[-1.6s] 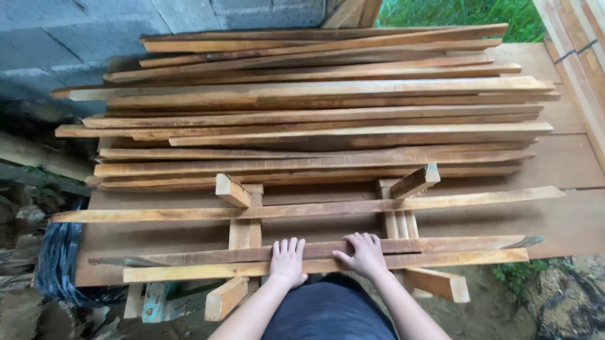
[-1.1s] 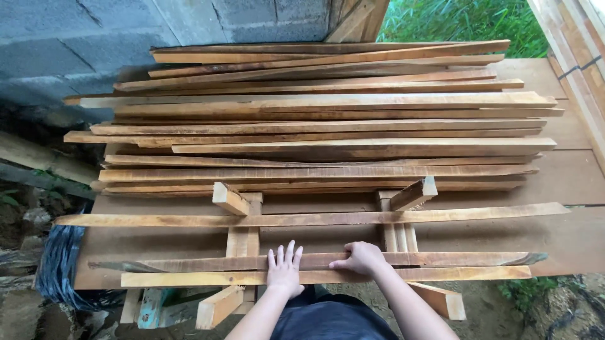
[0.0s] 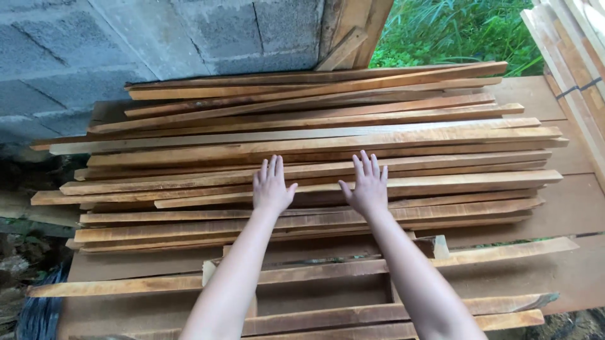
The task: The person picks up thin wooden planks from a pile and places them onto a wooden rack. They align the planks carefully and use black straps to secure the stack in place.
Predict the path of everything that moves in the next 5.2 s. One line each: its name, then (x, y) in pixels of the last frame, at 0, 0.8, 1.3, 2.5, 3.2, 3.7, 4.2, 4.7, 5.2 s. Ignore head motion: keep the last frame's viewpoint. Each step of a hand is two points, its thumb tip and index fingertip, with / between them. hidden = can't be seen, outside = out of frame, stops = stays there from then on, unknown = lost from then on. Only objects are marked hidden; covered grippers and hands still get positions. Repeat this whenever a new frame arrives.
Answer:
long orange plank with knot: (293, 183) (293, 183) (293, 183) (321, 192) (331, 337) (325, 312) (323, 313) stops
tan plank with dark bark streak: (308, 171) (311, 180) (302, 209) (309, 229) stops
left hand: (295, 184)/(277, 156) (287, 194)/(278, 174) (291, 217)/(275, 199) (295, 206)/(283, 187) outside/(314, 323) (310, 317)/(300, 298) (312, 325)/(298, 299) (311, 311)/(299, 307) (317, 205)/(311, 200)
right hand: (341, 182)/(357, 157) (349, 191)/(357, 173) (350, 219)/(351, 201) (347, 197)/(356, 179) outside/(356, 317) (345, 311)/(352, 298) (339, 317)/(352, 300) (339, 279)/(343, 274) (344, 177)/(351, 167)

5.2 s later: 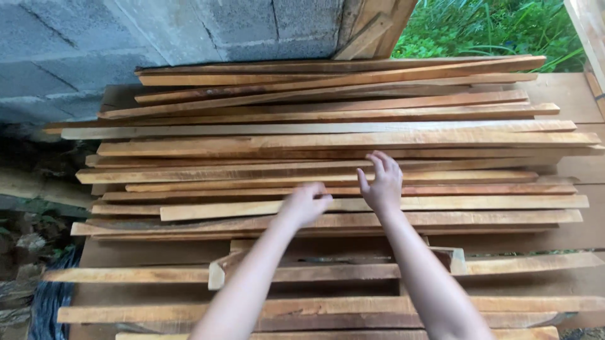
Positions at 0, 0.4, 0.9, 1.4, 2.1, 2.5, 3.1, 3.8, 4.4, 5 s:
golden plank with saw marks: (345, 142) (335, 144) (332, 160) (321, 172) stops
very long brown plank: (304, 116) (304, 116) (304, 116) (304, 116) (305, 120) (315, 123) (307, 195) stops
curved brown plank: (317, 93) (317, 93) (317, 93) (317, 93) (317, 93) (317, 93) (317, 93) (305, 98) (311, 138) (326, 141)
yellow-orange plank with angled end: (288, 78) (288, 78) (288, 78) (288, 78) (288, 78) (288, 78) (288, 78) (288, 78) (288, 78) (317, 87)
left hand: (331, 198)/(325, 192) (289, 162)/(281, 139) (285, 171)/(280, 150) (281, 139)/(272, 126) (287, 129)/(270, 114) (285, 131)/(271, 117) (298, 165)/(278, 171) (268, 109)/(262, 93) (269, 128)/(258, 135) (279, 103)/(271, 83)
right hand: (360, 170)/(368, 160) (355, 158)/(368, 134) (360, 168)/(370, 155) (353, 139)/(363, 132) (335, 124)/(352, 114) (342, 130)/(362, 117) (364, 171)/(378, 164) (348, 102)/(358, 83) (367, 131)/(382, 127) (351, 96)/(366, 71)

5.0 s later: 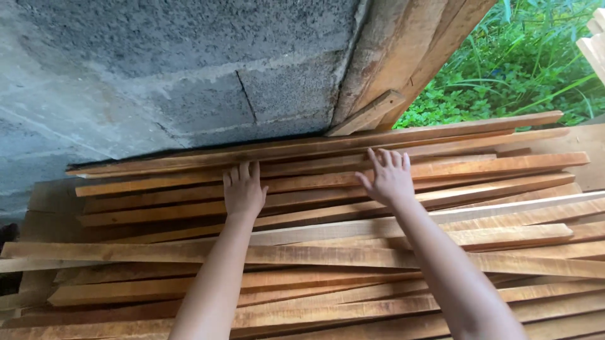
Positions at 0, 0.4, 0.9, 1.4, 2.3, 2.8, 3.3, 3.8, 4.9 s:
yellow-orange plank with angled end: (312, 166) (315, 185) outside outside outside outside outside outside outside
left hand: (266, 187)/(253, 161) (256, 196)/(253, 180) outside/(269, 321) outside outside outside outside outside outside
right hand: (356, 176)/(371, 144) (367, 185)/(372, 168) (423, 335)/(433, 308) outside outside outside outside outside outside

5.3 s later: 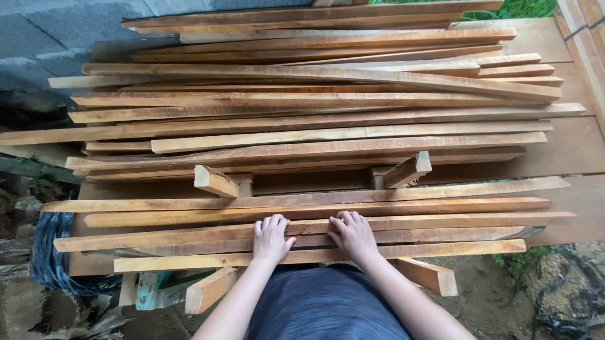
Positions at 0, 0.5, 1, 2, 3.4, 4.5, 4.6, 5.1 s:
reddish plank with grey tapered ends: (314, 241) (314, 241) (313, 243) (301, 253) (313, 256) (309, 257) (307, 255) (313, 253)
short yellow plank: (320, 256) (320, 256) (320, 258) (313, 228) stops
long orange plank with knot: (314, 227) (313, 211) stops
left hand: (294, 240)/(287, 222) (293, 219)/(293, 209) (304, 268)/(293, 231) (293, 264)/(289, 245) (301, 264)/(294, 248) (298, 261)/(289, 249) (298, 261)/(289, 249) (304, 260)/(293, 245)
right hand: (330, 235)/(333, 219) (335, 214)/(333, 207) (328, 248)/(332, 231) (327, 261)/(335, 246) (326, 263)/(337, 248) (323, 260)/(338, 252) (323, 260)/(338, 250) (321, 259)/(337, 246)

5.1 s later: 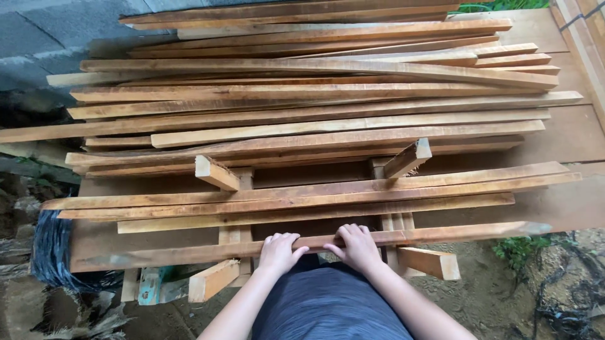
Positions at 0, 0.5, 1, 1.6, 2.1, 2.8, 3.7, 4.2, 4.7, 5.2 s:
long orange plank with knot: (318, 200) (318, 200) (318, 199) (321, 192) (317, 194) (314, 189) (325, 231) stops
left hand: (307, 251)/(297, 236) (301, 249)/(295, 236) (297, 220)/(287, 191) (294, 202)/(292, 192) (300, 216)/(295, 202) (298, 227)/(290, 200) (286, 238)/(284, 228) (296, 241)/(285, 225) (297, 244)/(285, 228) (298, 248)/(285, 232)
right hand: (324, 250)/(340, 237) (327, 244)/(345, 240) (334, 212)/(342, 190) (342, 198)/(343, 187) (341, 205)/(351, 185) (329, 224)/(349, 194) (349, 234)/(353, 224) (344, 238)/(353, 223) stops

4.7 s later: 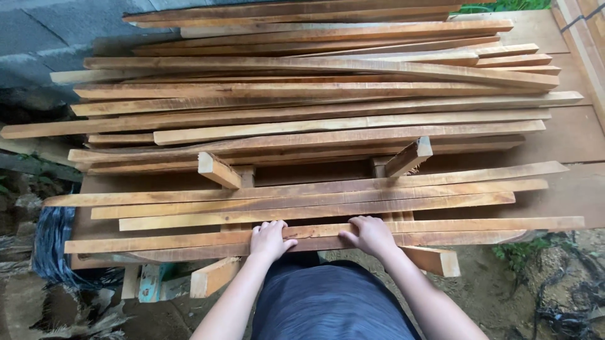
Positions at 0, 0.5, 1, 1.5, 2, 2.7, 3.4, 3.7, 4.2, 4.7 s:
short yellow plank: (318, 211) (318, 211) (318, 211) (318, 211) (318, 211) (318, 211) (318, 211) (318, 211) (315, 215) (308, 189)
left hand: (296, 241)/(285, 225) (298, 245)/(284, 230) (295, 244)/(281, 223) (294, 246)/(280, 225) (294, 248)/(281, 227) (293, 248)/(278, 223) (289, 249)/(276, 224) (288, 231)/(282, 224) (284, 222)/(281, 209) (284, 200)/(280, 198)
right hand: (341, 231)/(352, 220) (339, 235)/(354, 223) (337, 234)/(348, 225) (335, 230)/(347, 223) (334, 230)/(349, 225) (340, 231)/(349, 219) (334, 240)/(346, 221) (345, 223)/(348, 214) (346, 220)/(350, 203) (336, 192)/(338, 176)

